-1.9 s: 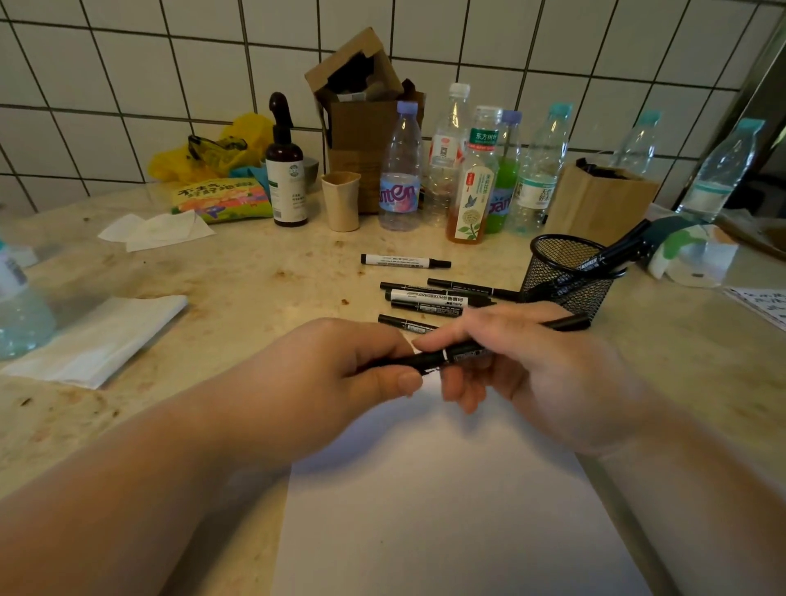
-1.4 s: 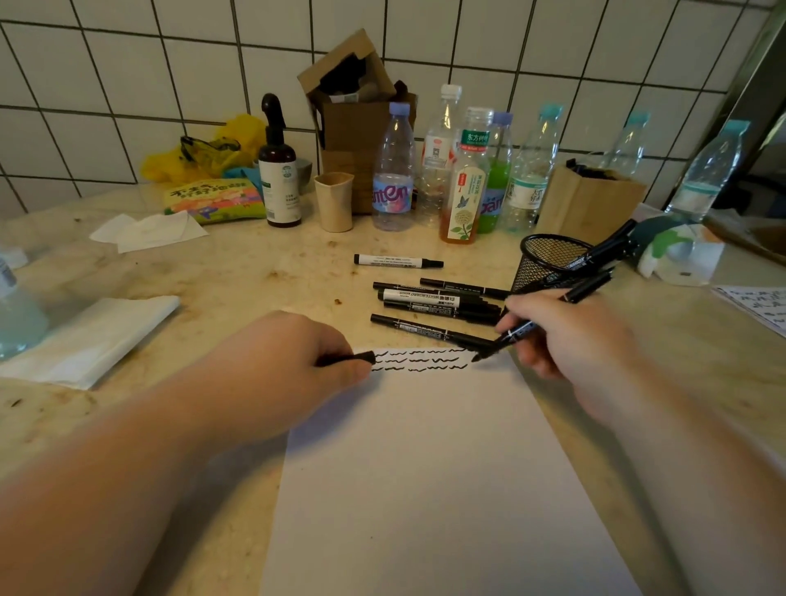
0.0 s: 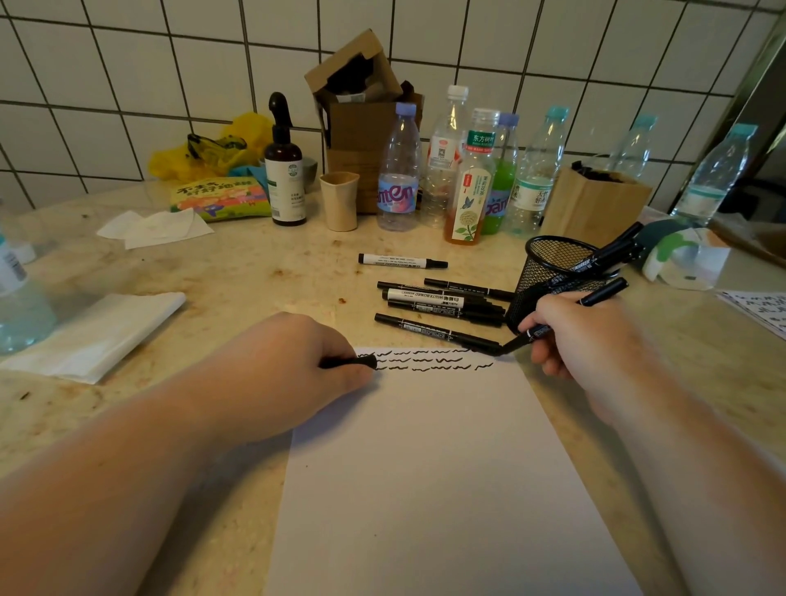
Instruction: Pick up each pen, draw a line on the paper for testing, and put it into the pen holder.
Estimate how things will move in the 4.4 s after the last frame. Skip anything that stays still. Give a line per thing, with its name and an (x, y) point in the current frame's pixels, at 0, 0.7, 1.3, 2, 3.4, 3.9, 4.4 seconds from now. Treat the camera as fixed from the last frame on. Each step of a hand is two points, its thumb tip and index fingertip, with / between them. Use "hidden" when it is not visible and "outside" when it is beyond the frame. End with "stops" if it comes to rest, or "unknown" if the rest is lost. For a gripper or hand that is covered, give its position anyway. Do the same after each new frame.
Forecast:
black marker pen: (559, 317) (486, 320) (443, 337) (455, 336) (557, 262) stops
black marker pen: (436, 333) (436, 333) (436, 333) (436, 333) (438, 329) (488, 312) (556, 315)
left hand: (373, 361)/(350, 385) (384, 343)/(392, 351) (389, 340)/(388, 353) (401, 339)/(404, 358) (375, 337)/(371, 354) (403, 352)/(402, 355) (393, 384)/(365, 421)
right hand: (534, 313)/(517, 323) (496, 304)/(471, 312) (463, 329)/(441, 327) (477, 320)/(455, 325) (464, 341)/(450, 322) (452, 338)/(438, 333) (546, 312)/(504, 319)

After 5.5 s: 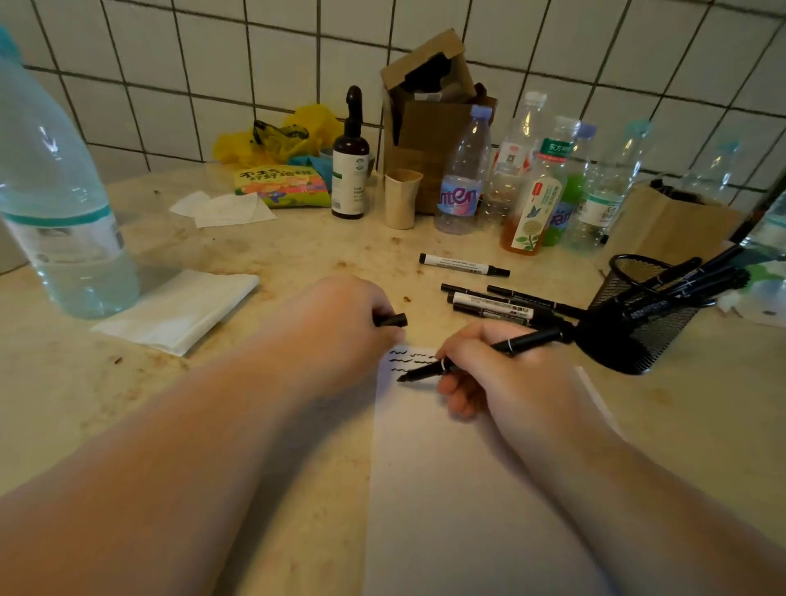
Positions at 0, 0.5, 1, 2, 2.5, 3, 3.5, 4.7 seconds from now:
black marker pen: (489, 351) (474, 353) (482, 351) (520, 316) (495, 322) (516, 306) (699, 267) hidden
left hand: (406, 320)/(397, 327) (411, 326)/(399, 338) (409, 325)/(392, 347) (438, 331)/(453, 321) (460, 339)/(445, 357) (457, 327)/(461, 357) (422, 342)/(437, 350) (467, 390)/(447, 300)
right hand: (447, 343)/(430, 358) (439, 348)/(428, 361) (448, 346)/(435, 360) (501, 297)/(493, 308) (498, 301)/(478, 327) (508, 285)/(488, 307) (694, 241)/(667, 235) (532, 332)/(522, 316)

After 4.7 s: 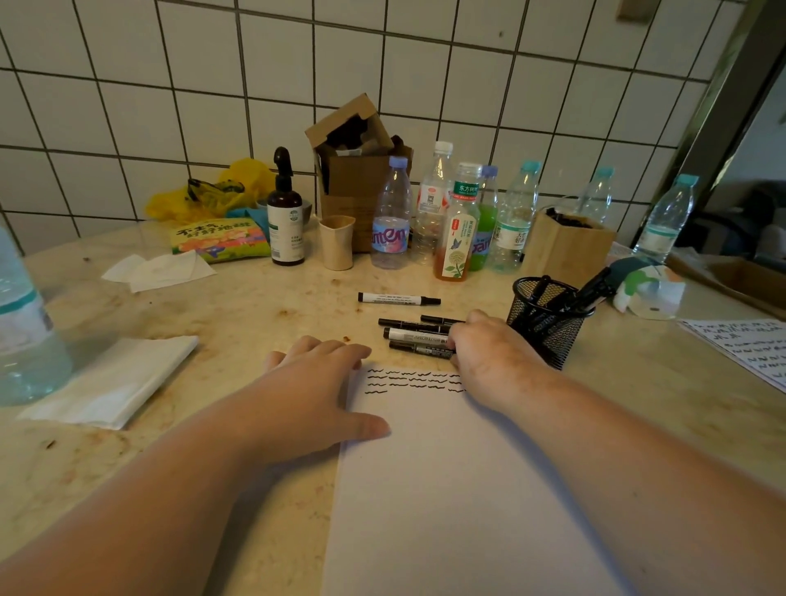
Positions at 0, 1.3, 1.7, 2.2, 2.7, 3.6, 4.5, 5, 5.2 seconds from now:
black marker pen: (440, 353) (421, 349) (452, 377) (461, 368) (445, 376) (472, 352) (445, 361) (440, 354) (492, 317)
left hand: (399, 419)/(378, 338) (398, 420)/(389, 348) (394, 400)/(392, 441) (362, 364)/(358, 376) (363, 362)/(360, 384) (371, 370)/(376, 361) (382, 366)/(382, 402) (384, 363)/(384, 402) (359, 371)/(370, 396)
right hand: (459, 355)/(450, 342) (397, 361)/(391, 365) (425, 362)/(412, 391) (431, 362)/(422, 380) (409, 368)/(406, 385) (442, 333)/(436, 354) (423, 344)/(417, 366) (441, 332)/(420, 350) (499, 297)/(484, 302)

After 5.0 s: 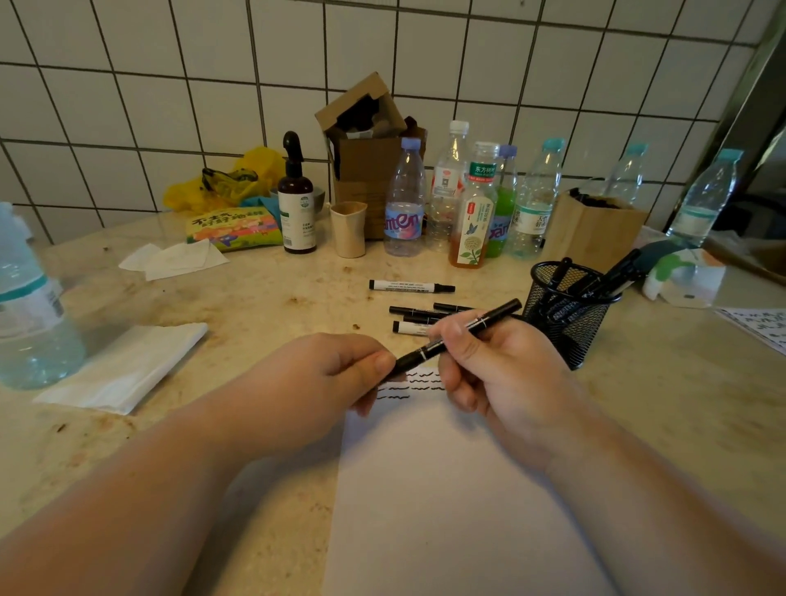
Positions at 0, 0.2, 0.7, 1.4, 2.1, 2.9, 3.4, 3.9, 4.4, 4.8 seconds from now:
black marker pen: (448, 342) (505, 302) (591, 281) hidden hidden hidden hidden hidden hidden hidden
white marker with black cap: (442, 332) (442, 332) (442, 332) (449, 332) (441, 335) (529, 349) (479, 367) (473, 372) (501, 361) (489, 349)
left hand: (390, 351)/(390, 392) (366, 360)/(377, 385) (374, 377)/(373, 395) (371, 379)/(370, 396) (377, 388)/(380, 390) (400, 370)/(386, 415) (380, 364)/(381, 374) (379, 365)/(378, 370) (380, 366)/(379, 371) (394, 370)/(398, 368)
right hand: (448, 318)/(427, 337) (513, 280)/(497, 286) (581, 265)/(594, 239) (473, 331)/(463, 315) (446, 359)/(457, 381) (501, 326)/(471, 356) (449, 363)/(442, 377) (442, 366)/(438, 384) (476, 357)/(469, 371) (480, 321)/(456, 342)

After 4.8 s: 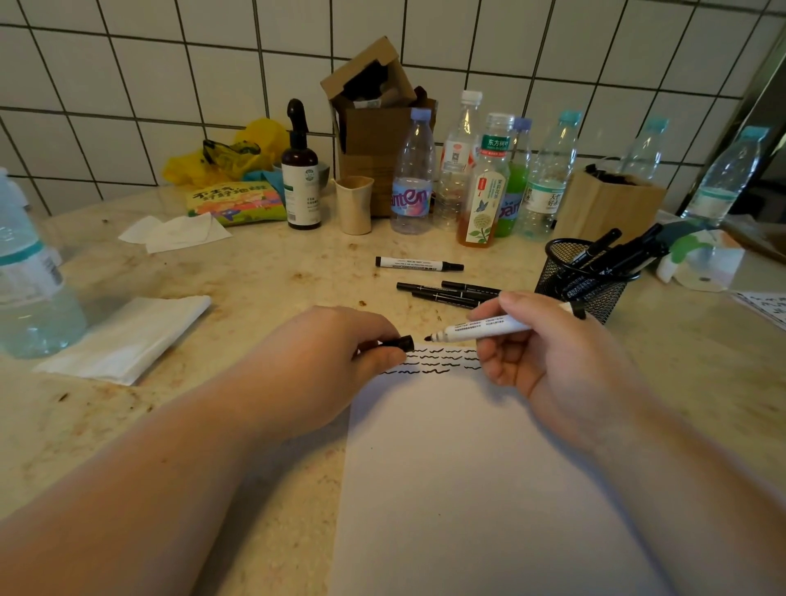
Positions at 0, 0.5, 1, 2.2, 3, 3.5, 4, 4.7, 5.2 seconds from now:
white marker with black cap: (504, 324) (463, 339) (466, 342) (593, 254) stops
black marker pen: (461, 300) (461, 300) (461, 300) (461, 300) (466, 315) (507, 315) (554, 339) (526, 341) (523, 343)
left hand: (404, 345)/(407, 344) (403, 346)/(408, 352) (412, 354)/(418, 354) (402, 376)/(388, 364) (405, 378)/(401, 344) (433, 370)/(428, 346) (423, 359)/(420, 410) (398, 387)/(393, 376) (400, 386)/(394, 376)
right hand: (494, 296)/(469, 317) (470, 333)/(453, 337) (455, 329)/(454, 343) (502, 321)/(486, 313) (491, 317)/(486, 304) (466, 330)/(454, 329) (524, 327)/(492, 347) (487, 341)/(488, 354) (484, 339)/(487, 357)

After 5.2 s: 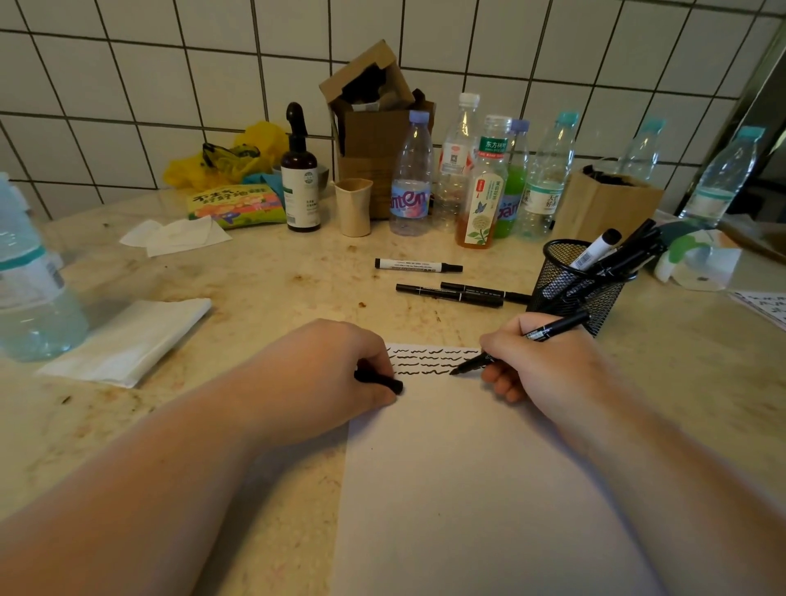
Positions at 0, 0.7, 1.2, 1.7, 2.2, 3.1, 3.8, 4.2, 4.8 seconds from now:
black marker pen: (521, 343) (531, 331) (477, 337) (465, 342) (586, 274) hidden hidden hidden hidden
black marker pen: (450, 295) (450, 295) (450, 295) (450, 295) (450, 295) (447, 293) (421, 330) stops
black marker pen: (490, 292) (490, 292) (490, 292) (490, 292) (490, 292) (490, 292) (467, 302) (465, 282) (500, 347)
left hand: (399, 387)/(393, 377) (401, 369)/(396, 366) (414, 352)/(404, 370) (421, 350)/(416, 360) (419, 428)/(405, 375) (412, 420)/(396, 397) (414, 413)/(402, 391) (415, 411)/(398, 394) (444, 371)/(431, 375)
right hand: (482, 339)/(485, 357) (485, 314)/(493, 339) (487, 323)/(476, 330) (470, 337)/(456, 335) (580, 264)/(566, 265) (494, 308)/(473, 295) (479, 298)/(470, 291) (479, 288)/(469, 274) (474, 330)/(469, 347)

